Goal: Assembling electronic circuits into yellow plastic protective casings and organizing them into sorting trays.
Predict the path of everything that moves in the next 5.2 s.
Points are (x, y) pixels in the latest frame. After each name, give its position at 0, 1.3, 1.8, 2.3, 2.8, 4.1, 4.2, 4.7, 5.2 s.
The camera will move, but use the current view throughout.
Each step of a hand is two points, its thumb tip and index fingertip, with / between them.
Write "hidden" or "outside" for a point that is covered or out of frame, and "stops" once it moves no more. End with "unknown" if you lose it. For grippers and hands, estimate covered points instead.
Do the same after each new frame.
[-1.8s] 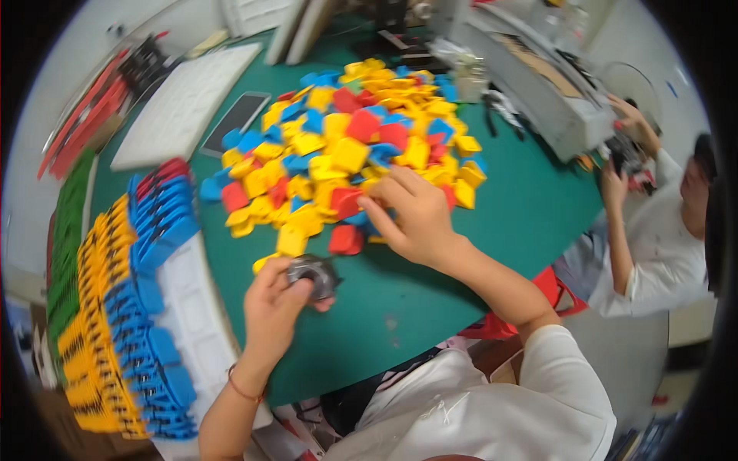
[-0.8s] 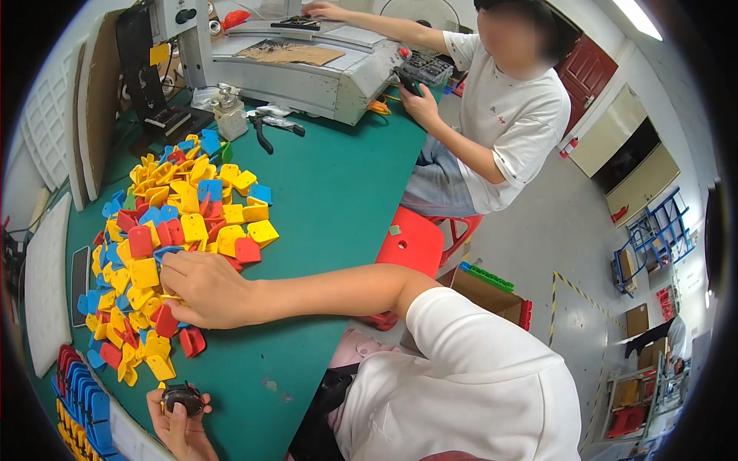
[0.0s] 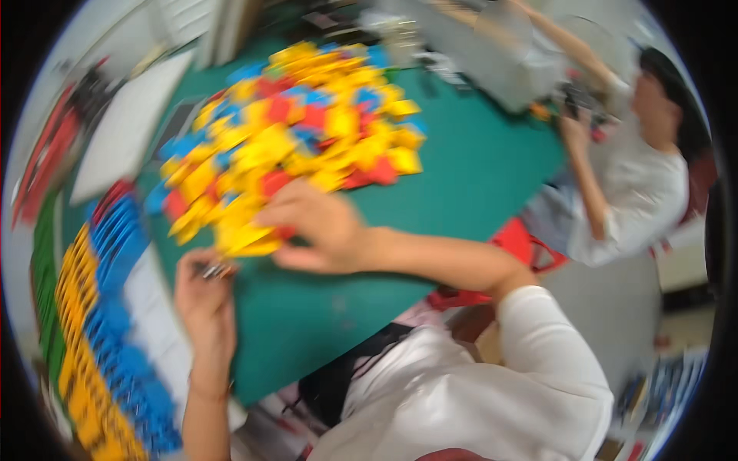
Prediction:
round black electronic casing: (214, 271) (208, 263) (220, 252) (239, 265) (250, 266) (240, 244) (239, 249) (162, 275) (125, 273)
yellow plastic clip: (244, 234) (245, 264) (237, 281) (227, 287) (235, 286) (222, 261) (221, 267) hidden hidden
yellow plastic clip: hidden hidden (309, 152) (282, 184) (265, 232) (270, 225) (269, 229) (190, 260) (140, 263)
left hand: (223, 278)/(206, 252) (224, 274)/(212, 246) (216, 260)/(215, 240) (247, 267)/(242, 251) (261, 272)/(245, 247) (215, 256)/(224, 240) (224, 259)/(225, 241) (174, 278)/(159, 266) (129, 280)/(122, 270)
right hand: (278, 252)/(262, 219) (284, 208)/(283, 193) (309, 157)/(307, 136) (291, 186)/(294, 170) (277, 225)/(292, 223) (280, 221)/(275, 206) (281, 224)/(276, 207) (274, 275)/(250, 229) (278, 285)/(249, 248)

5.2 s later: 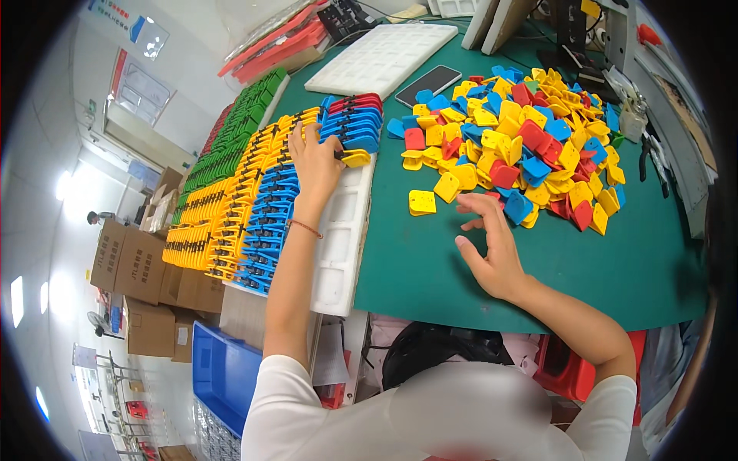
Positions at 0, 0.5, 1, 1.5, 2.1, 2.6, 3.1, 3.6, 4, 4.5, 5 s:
round black electronic casing: hidden (658, 256) (658, 256) (655, 252) (461, 217) (459, 220) (458, 221) (460, 223) (456, 222) (461, 235) (460, 248)
left hand: (337, 163)/(338, 153) (342, 144)/(337, 133) (365, 165)/(366, 127) (455, 257)/(483, 238) (437, 199)/(464, 190) (438, 206)/(464, 196) (440, 216)/(465, 198) (443, 220)/(466, 198) (455, 240)/(465, 205) (455, 245)/(458, 225) (448, 255)/(456, 236)
right hand: (462, 241)/(463, 200) (470, 244)/(461, 206) (594, 239)/(586, 192) (645, 261)/(674, 219) (461, 246)/(455, 196) (467, 249)/(461, 207) (466, 251)/(464, 212) (467, 252)/(464, 216) (464, 256)/(460, 219) (462, 249)/(473, 230) (459, 261)/(475, 249)

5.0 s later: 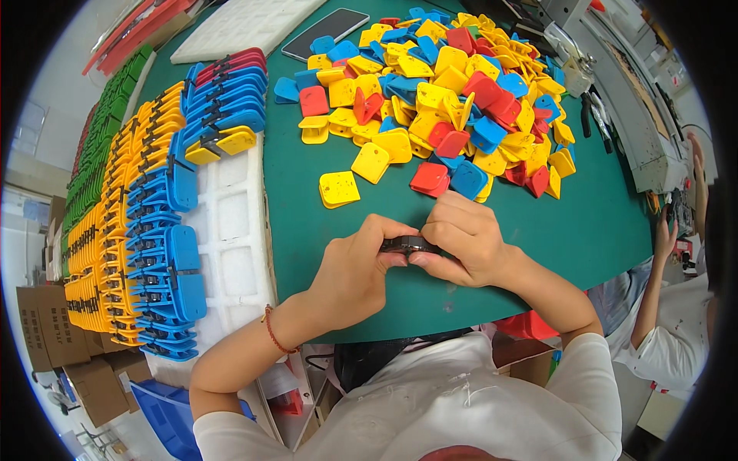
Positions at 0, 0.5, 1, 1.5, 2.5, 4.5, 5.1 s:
round black electronic casing: (411, 245) (416, 239) (431, 248) (420, 236) (401, 215) (384, 203) (379, 197)
yellow plastic clip: hidden hidden hidden hidden (482, 176) (355, 208) (357, 209)
yellow plastic clip: hidden hidden hidden hidden hidden (475, 111) (434, 114)
left hand: (395, 254)/(404, 232) (386, 249)/(389, 229) (397, 238)/(403, 242) (391, 210)/(392, 259) (385, 221)/(383, 197) (377, 196)/(369, 174) (378, 192)/(365, 173)
right hand: (412, 261)/(431, 244) (403, 252)/(419, 233) (407, 240)/(411, 245) (416, 212)/(449, 254) (479, 184)/(506, 192) (485, 127)/(495, 109) (452, 138)/(448, 99)

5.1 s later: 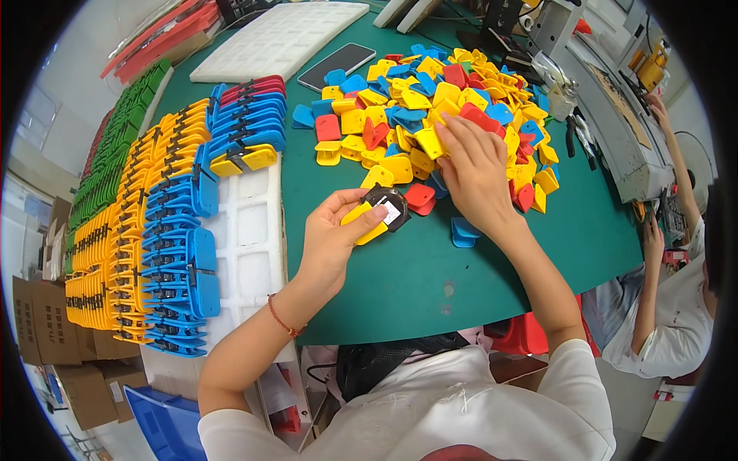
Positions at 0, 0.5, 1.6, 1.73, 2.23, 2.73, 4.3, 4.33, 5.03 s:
round black electronic casing: (386, 209) (391, 213) (393, 214) (397, 208) (398, 190) (374, 221) hidden hidden (242, 168)
yellow plastic clip: (364, 224) (361, 220) (371, 224) (376, 219) (375, 200) (362, 237) hidden hidden (228, 174)
yellow plastic clip: (431, 142) (418, 171) (418, 205) (422, 197) (426, 189) (406, 220) hidden hidden (263, 165)
round black electronic casing: hidden hidden hidden hidden hidden (615, 232) (615, 232) (615, 232) (419, 243)
left hand: (383, 207)/(371, 193) (394, 221)/(382, 197) (396, 226)/(386, 194) (392, 218)/(382, 189) (368, 204)/(372, 191) (392, 237)/(380, 211) (304, 196)/(306, 151) (329, 203)/(335, 159) (378, 199)/(414, 205)
right hand: (447, 162)/(443, 128) (453, 177)/(438, 151) (433, 202)/(437, 194) (435, 199)/(437, 190) (442, 193)/(446, 182) (419, 227)/(421, 208) (582, 223)/(607, 185) (584, 230)/(614, 190) (412, 266)/(396, 196)

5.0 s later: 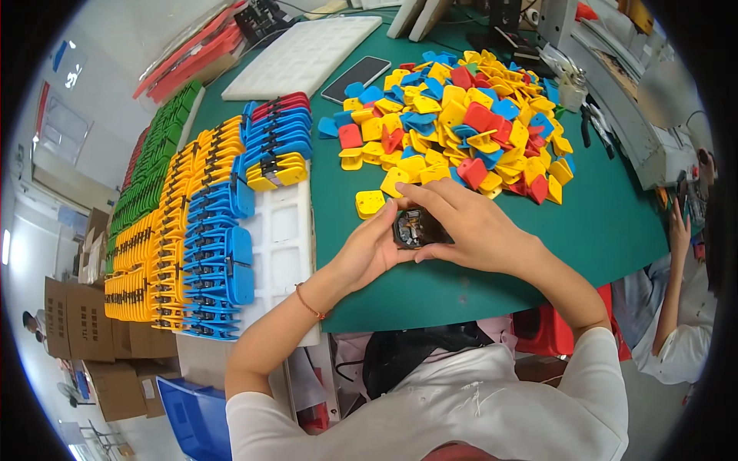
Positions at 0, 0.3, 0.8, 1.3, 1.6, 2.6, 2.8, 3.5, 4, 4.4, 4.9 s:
round black electronic casing: (415, 228) (398, 214) (407, 207) (406, 208) (405, 207) (410, 217) (412, 227) (407, 221) (387, 200) (379, 187) (385, 201)
yellow plastic clip: hidden (428, 175) (428, 175) (428, 175) (428, 175) (428, 175) (428, 175) (428, 175) (432, 177) (435, 179) (417, 207)
left hand: (390, 198)/(425, 202) (378, 196)/(414, 195) (396, 216)/(412, 192) (404, 225)/(412, 191) (405, 225)/(412, 190) (413, 238)/(417, 216) (412, 245)/(416, 226) (403, 221)/(415, 222) (383, 206)/(398, 199) (381, 204)/(381, 187) (390, 218)/(386, 200)
right hand: (425, 257)/(403, 192) (429, 243)/(415, 198) (427, 241)/(421, 211) (424, 242)/(420, 212) (424, 242)/(419, 212) (422, 243)/(431, 218) (422, 253)/(434, 236) (424, 205)/(432, 233) (449, 188)/(440, 175) (445, 191)/(441, 163) (436, 212)/(433, 198)

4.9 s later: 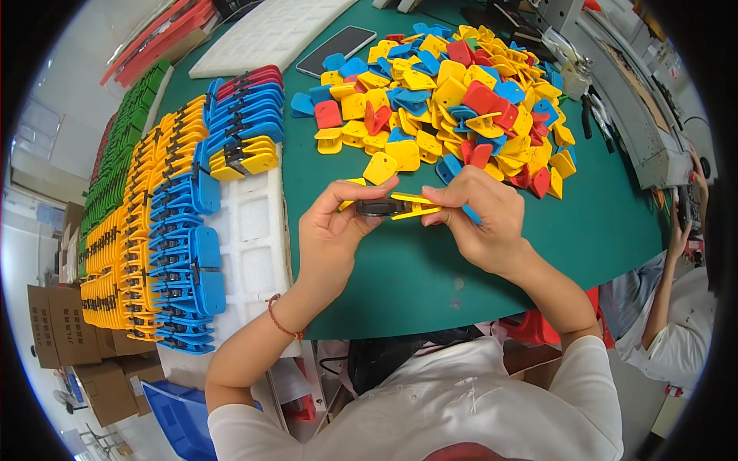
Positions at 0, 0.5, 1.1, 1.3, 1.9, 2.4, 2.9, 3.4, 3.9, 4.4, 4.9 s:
round black electronic casing: (379, 207) (310, 163) (370, 187) (369, 191) (375, 210) (229, 178) (242, 170) (239, 172) hidden hidden hidden
yellow plastic clip: (415, 206) (338, 187) (336, 201) (336, 203) (354, 219) hidden hidden hidden hidden hidden hidden
yellow plastic clip: (402, 156) (409, 155) (430, 165) (429, 191) (406, 209) (255, 179) (264, 174) (263, 173) stops
red plastic clip: (435, 208) (435, 208) (435, 208) (435, 208) (435, 208) (435, 208) (435, 208) (435, 208) (435, 208) (434, 207) (417, 201)
left hand: (380, 214)/(375, 192) (291, 172)/(305, 143) (379, 206)/(356, 171) (378, 210)/(358, 176) (376, 218)/(371, 200) (234, 188)/(226, 171) (244, 179)/(237, 163) (235, 179)/(222, 145) (385, 218)/(400, 192) (382, 230)/(393, 207) (386, 241)/(399, 212)
right hand: (433, 207)/(431, 192) (403, 177)/(404, 152) (433, 174)/(435, 144) (433, 200)/(441, 178) (412, 225)/(417, 194) (453, 202)/(449, 167) (447, 217)/(439, 196) (502, 230)/(497, 208) (504, 228)/(509, 207) (448, 225)/(441, 210) (428, 222)/(425, 212)

